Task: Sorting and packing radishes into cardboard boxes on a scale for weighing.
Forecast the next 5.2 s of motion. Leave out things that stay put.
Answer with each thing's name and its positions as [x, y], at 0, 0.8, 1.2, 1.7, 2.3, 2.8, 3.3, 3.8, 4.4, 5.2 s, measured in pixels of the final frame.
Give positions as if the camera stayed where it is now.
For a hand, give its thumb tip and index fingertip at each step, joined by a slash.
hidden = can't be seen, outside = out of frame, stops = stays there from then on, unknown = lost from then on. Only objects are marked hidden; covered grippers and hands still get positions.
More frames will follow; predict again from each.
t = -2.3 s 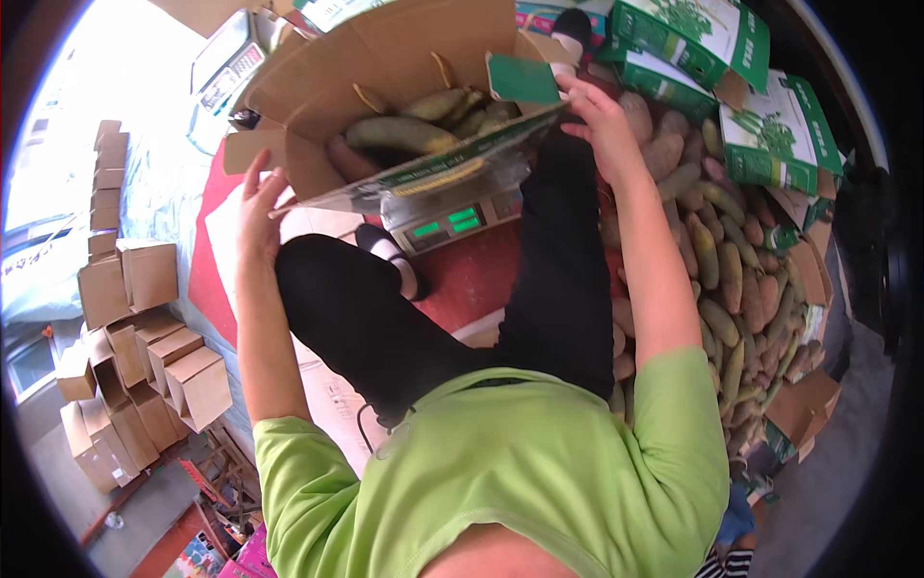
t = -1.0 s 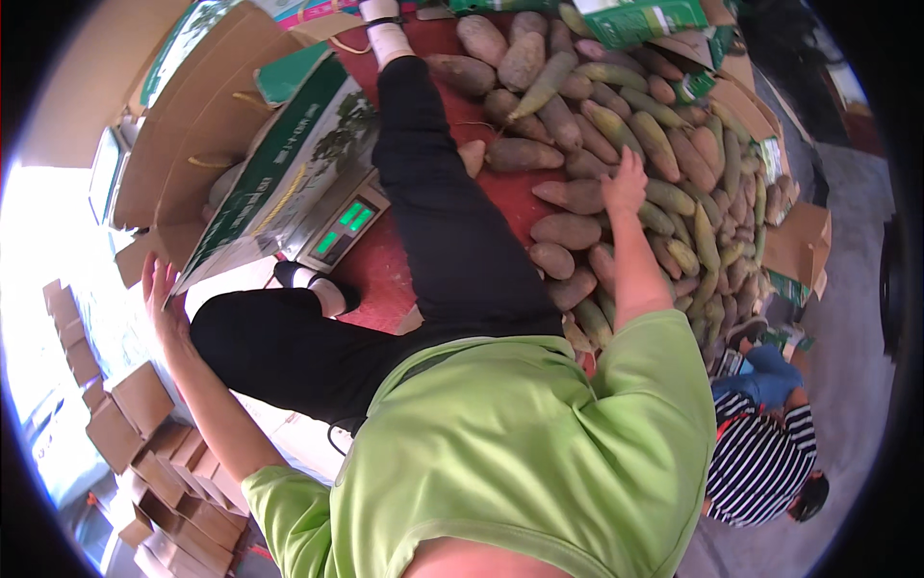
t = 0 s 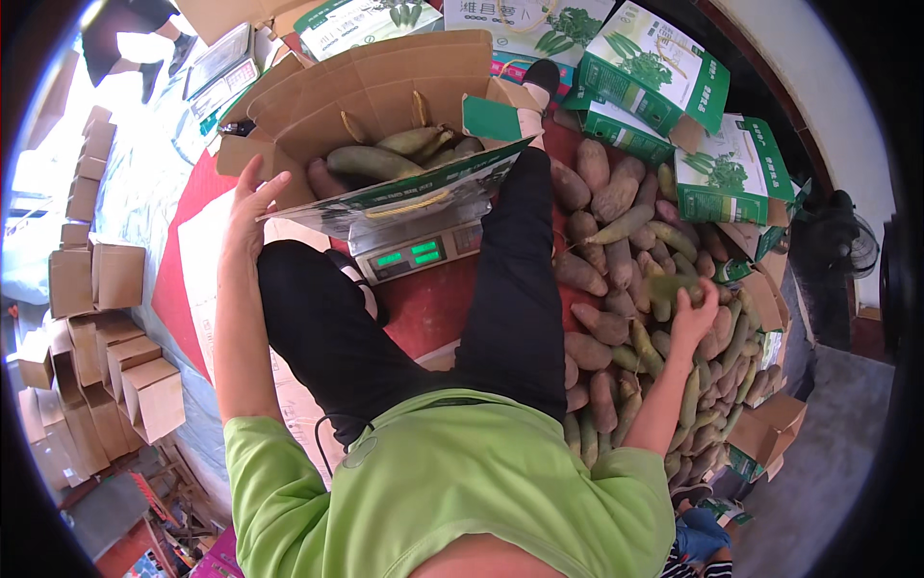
green and white cardboard gift box: [390, 144] [390, 144] [390, 144] [390, 144] [370, 144] [249, 197] [189, 372] [261, 432] [232, 458] hidden
green radish: [679, 289] [436, 154] [436, 154] [436, 154] [436, 154] [436, 154] [436, 154] hidden hidden hidden
left hand: [285, 172]/[262, 159] [283, 170]/[263, 159] [270, 164]/[262, 157] [316, 174]/[299, 155] [357, 199]/[360, 200] [235, 260]/[232, 262] [202, 424]/[202, 424] [244, 496]/[241, 489] [266, 280]/[272, 266] [399, 241]/[406, 229]
right hand: [682, 291]/[702, 278] [492, 54]/[504, 37] [577, 160]/[576, 153] [536, 47]/[541, 33] [479, 49]/[488, 43] [295, 64]/[305, 54] [205, 281]/[206, 271] [241, 356]/[247, 349] [512, 171]/[509, 175] [621, 194]/[622, 188]

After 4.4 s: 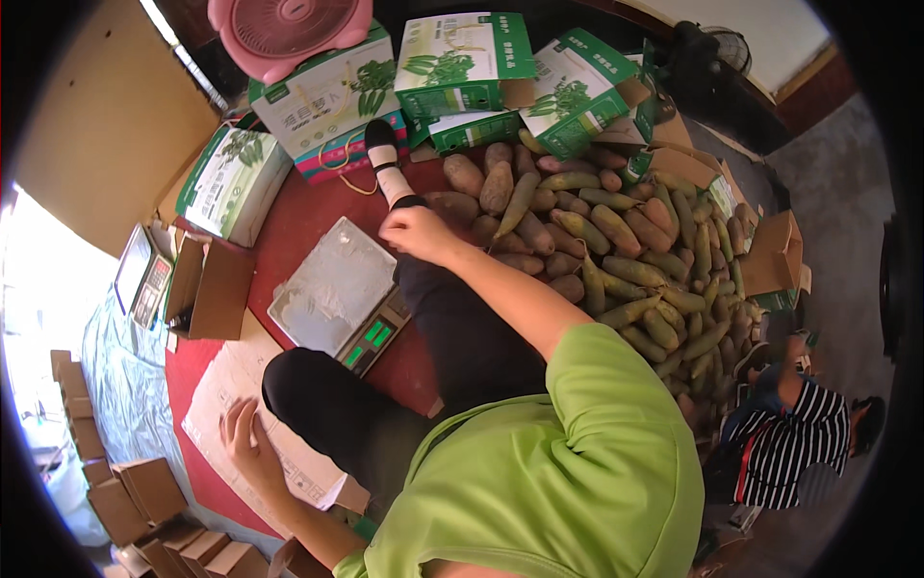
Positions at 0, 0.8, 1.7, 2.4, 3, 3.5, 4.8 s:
green and white cardboard gift box: [462, 65] [462, 65] [467, 60] [506, 158] [486, 160] [284, 197] [300, 271]
left hand: [255, 416]/[253, 404] [339, 337]/[339, 325] [347, 340]/[345, 326] [343, 338]/[340, 326] [325, 334]/[319, 317] [255, 336]/[195, 332] [265, 341]/[264, 335]
right hand: [385, 233]/[386, 236] [497, 182]/[497, 177] [474, 102]/[480, 102] [557, 207]/[562, 198] [580, 195]/[580, 173] [430, 166]/[419, 144] [515, 332]/[514, 329]

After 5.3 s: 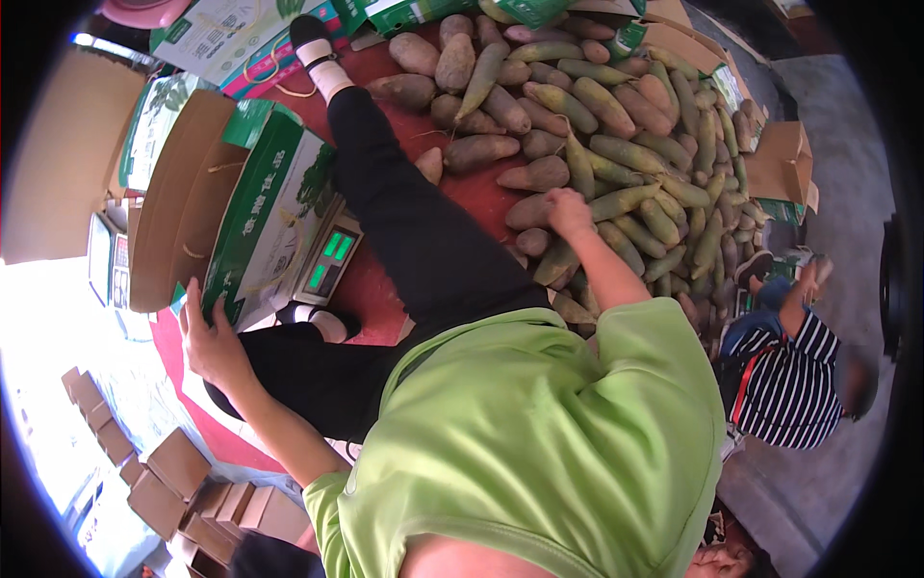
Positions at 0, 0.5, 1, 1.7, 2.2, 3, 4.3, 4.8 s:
green and white cardboard gift box: [231, 210] [233, 213] [231, 210] [231, 215] [228, 219] [238, 204] [225, 219] [209, 216]
green radish: [557, 262] [559, 260] [539, 257] [188, 134] hidden hidden hidden hidden
reddish-brown radish: hidden hidden hidden hidden [606, 198] [607, 185] [305, 50] [183, 247]
left hand: [213, 300]/[200, 284] [219, 292]/[211, 292] [219, 290]/[212, 287] [219, 291]/[211, 286] [216, 289]/[208, 283] [218, 285]/[207, 284] [219, 286]/[217, 285] [223, 285]/[221, 283]
right hand: [555, 206]/[549, 198] [582, 234]/[592, 216] [556, 223]/[564, 196] [192, 126]/[188, 70] [208, 194]/[199, 176] [604, 194]/[640, 178] [413, 70]/outside [235, 219]/[206, 195]

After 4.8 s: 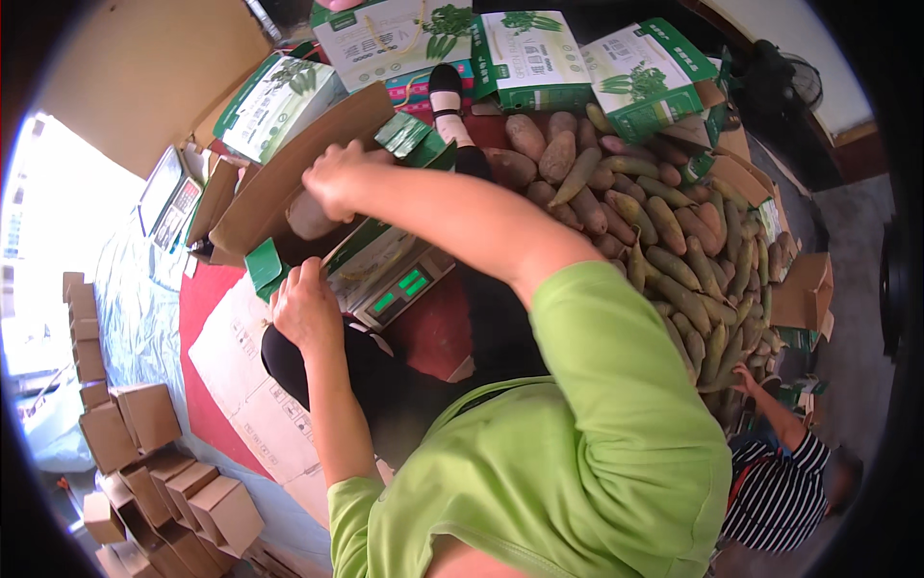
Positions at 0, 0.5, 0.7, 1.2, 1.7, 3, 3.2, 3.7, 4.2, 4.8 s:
green and white cardboard gift box: [332, 202] [342, 208] [352, 201] [355, 206] [352, 203] [344, 215] [331, 222] [331, 204] [354, 202] [358, 204]
yellow-green radish with a long root: [637, 267] [637, 267] [637, 267] [637, 267] [639, 254] [618, 169] [514, 101] [317, 189] hidden hidden
left hand: [319, 270]/[317, 267] [315, 273]/[307, 265] [309, 272]/[301, 265] [304, 269]/[295, 263] [301, 271]/[292, 266] [322, 287]/[324, 275] [327, 289]/[327, 277] [324, 283]/[327, 275] [315, 277]/[311, 269] [306, 271]/[297, 264]
right hand: [349, 217]/[325, 184] [304, 193]/[292, 174] [452, 148]/[445, 136] [608, 278]/[611, 271] [623, 266]/[643, 251] [647, 177]/[662, 155] [581, 99]/[598, 57] [331, 180]/[336, 143] [520, 169]/[520, 157] [558, 314]/[559, 309]

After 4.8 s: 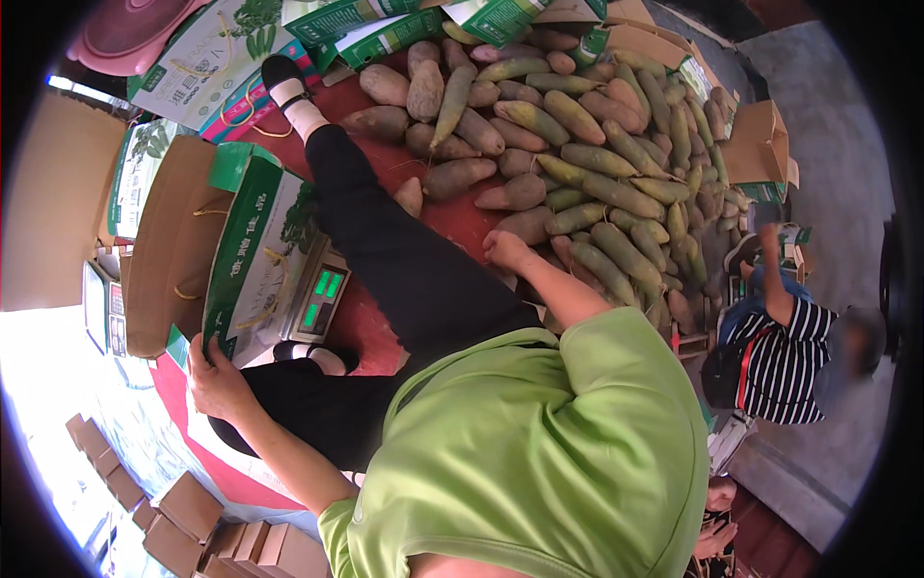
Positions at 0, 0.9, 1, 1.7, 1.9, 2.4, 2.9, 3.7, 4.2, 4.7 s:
green and white cardboard gift box: [224, 253] [218, 252] [215, 257] [205, 278] [205, 279] [208, 269] [220, 254] [225, 259] [223, 256] [225, 248]
green radish: [576, 218] [585, 214] [582, 212] [529, 168] [469, 102] [139, 245] hidden hidden hidden hidden
right hand: [488, 253]/[487, 248] [550, 227]/[547, 222] [549, 225]/[547, 221] [557, 148]/[566, 126] [542, 81]/[550, 60] [194, 163]/[201, 125] [379, 163]/[380, 143] [564, 212]/[566, 199] [599, 195]/[597, 173] [588, 208]/[588, 204]

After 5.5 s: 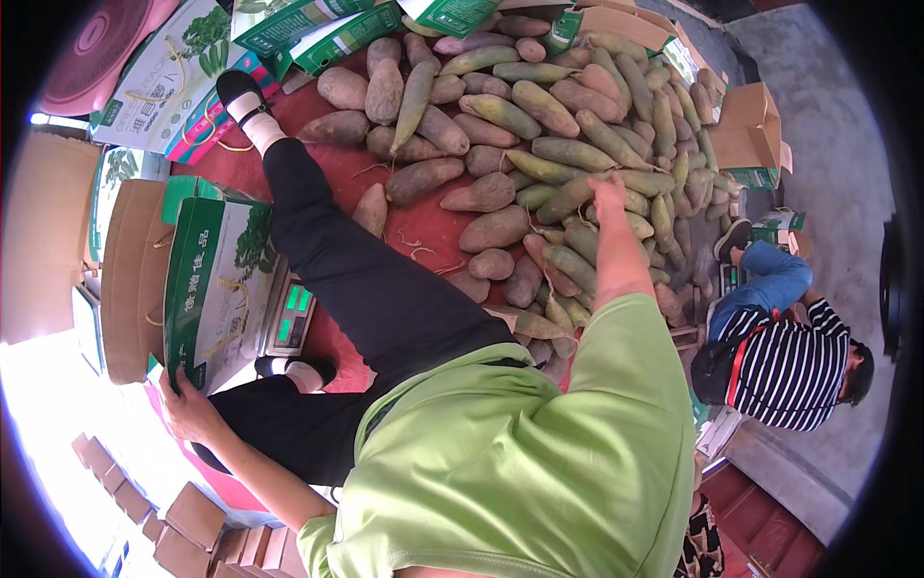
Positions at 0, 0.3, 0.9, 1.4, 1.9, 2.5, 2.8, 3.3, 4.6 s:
green and white cardboard gift box: [188, 286] [189, 280] [174, 296] [182, 307] [173, 314] [185, 288] [184, 282] [185, 277] [175, 303]
green radish: [569, 198] [557, 191] [508, 167] [115, 224] hidden hidden hidden hidden hidden
long green radish: [613, 258] [613, 258] [613, 258] [613, 258] [613, 258] [613, 258] [613, 258] [613, 258] [82, 213]
right hand: [588, 179]/[610, 176] [552, 178]/[572, 168] [522, 148]/[535, 128] [151, 93]/[163, 36] [142, 306]/[116, 287] [471, 148]/[469, 134] [510, 221]/[512, 208] [557, 240]/[561, 219] unknown

